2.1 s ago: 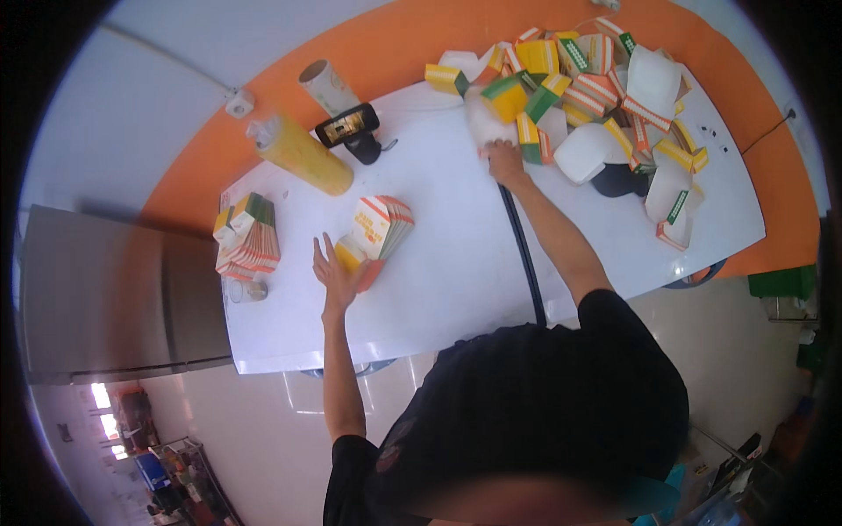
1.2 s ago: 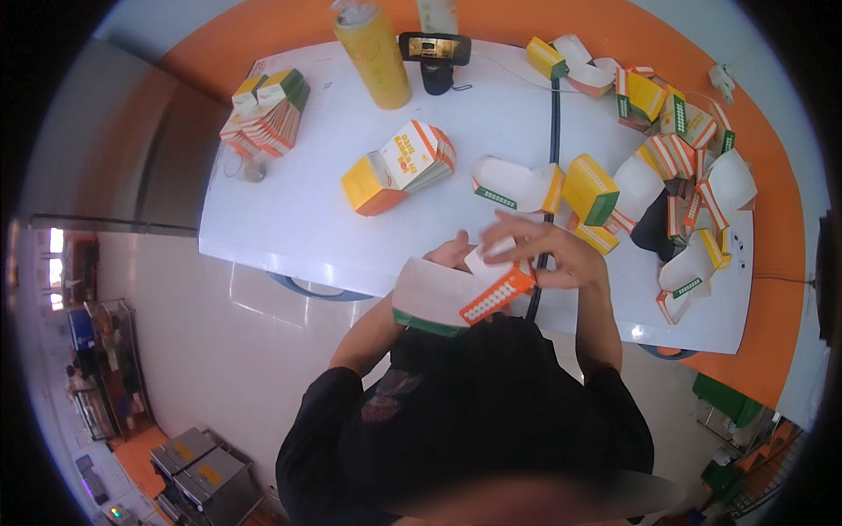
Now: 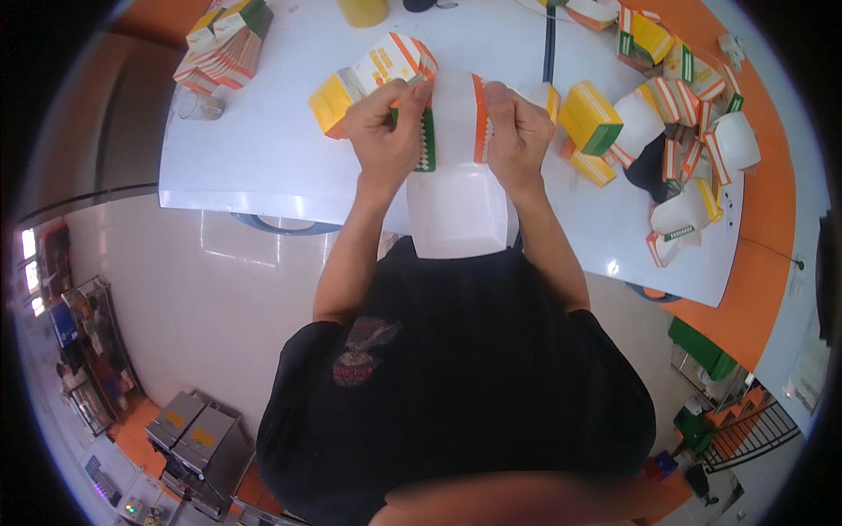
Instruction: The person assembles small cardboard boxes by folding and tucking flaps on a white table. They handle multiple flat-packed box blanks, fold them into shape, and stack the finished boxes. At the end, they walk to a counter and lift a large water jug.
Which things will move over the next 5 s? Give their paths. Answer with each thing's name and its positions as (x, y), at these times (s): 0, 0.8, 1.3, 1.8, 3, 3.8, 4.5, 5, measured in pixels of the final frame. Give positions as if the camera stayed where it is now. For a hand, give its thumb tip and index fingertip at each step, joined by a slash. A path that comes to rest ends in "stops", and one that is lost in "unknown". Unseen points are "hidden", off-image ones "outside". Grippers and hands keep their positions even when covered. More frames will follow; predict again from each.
white clamshell box with yellow, orange and green print: (455, 168) (434, 172) (389, 136) (362, 83) (411, 72) (420, 101) stops
left hand: (421, 81)/(423, 101) (405, 176)/(444, 133) (400, 177)/(393, 123) (380, 120)/(362, 64) (398, 106)/(388, 70) (393, 88)/(395, 48) (513, 292)/(551, 271) (452, 333)/(466, 314)
right hand: (490, 91)/(472, 98) (534, 86)/(510, 90) (457, 39)/(411, 59) (409, 53)/(407, 41) (412, 72)/(435, 51) (431, 289)/(447, 280) (353, 346)/(355, 344) (407, 408)/(408, 403)

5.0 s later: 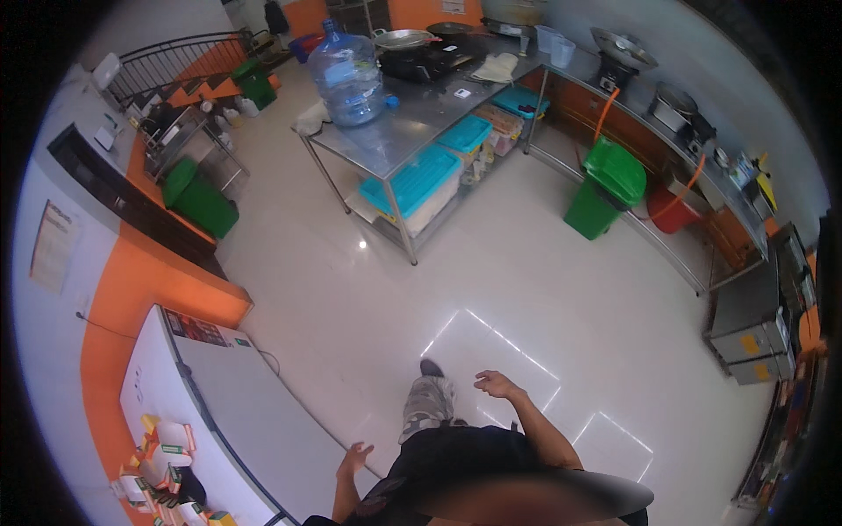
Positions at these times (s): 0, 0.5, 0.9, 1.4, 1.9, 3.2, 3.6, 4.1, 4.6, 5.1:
large clear blue water jug: (349, 79) (349, 79) (346, 84) (323, 81) (325, 91) (329, 44) (337, 31) (354, 14) (362, 7) (354, 10)
left hand: (375, 447)/(363, 443) (399, 299)/(397, 301) (397, 212)/(392, 217) (327, 131)/(336, 135) (300, 105)/(306, 100) (315, 17)/(303, 22) (316, 1)/(309, 3) outside outside outside
right hand: (473, 383)/(476, 375) (413, 122)/(423, 113) (322, 41)/(328, 30) (345, 6)/(342, 10) (375, 18)/(366, 29) (398, 38)/(384, 38) (403, 35)/(388, 34) (406, 37)/(389, 33) (401, 33)/(394, 28) (405, 28)/(392, 24)

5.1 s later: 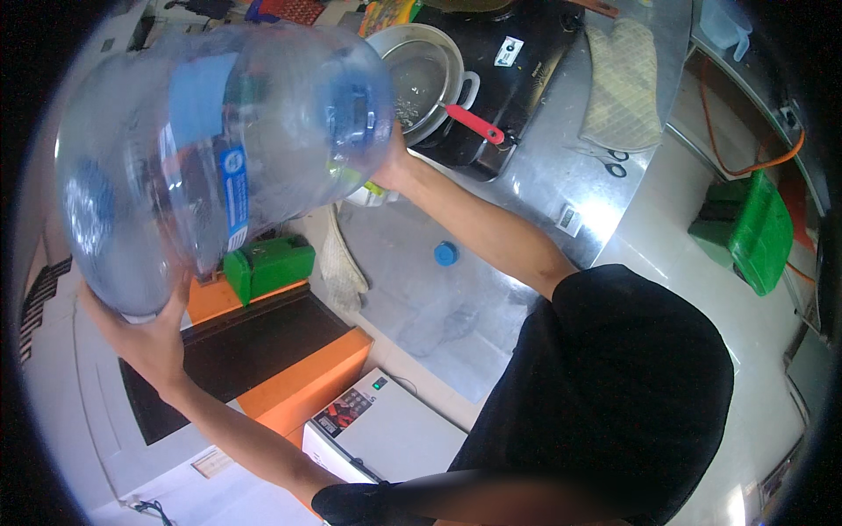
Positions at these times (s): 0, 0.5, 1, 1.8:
large clear blue water jug: (226, 155) (256, 225) (320, 278) (361, 295)
metal mesh strainer with red handle: (416, 82) (409, 87) (393, 68) (391, 44)
left hand: (172, 271)/(92, 261) (229, 327)/(218, 331) (341, 367)/(340, 346) (397, 343)/(394, 324)
right hand: (370, 90)/(332, 103) (452, 113)/(469, 82) (457, 84)/(444, 62) (467, 90)/(457, 60)

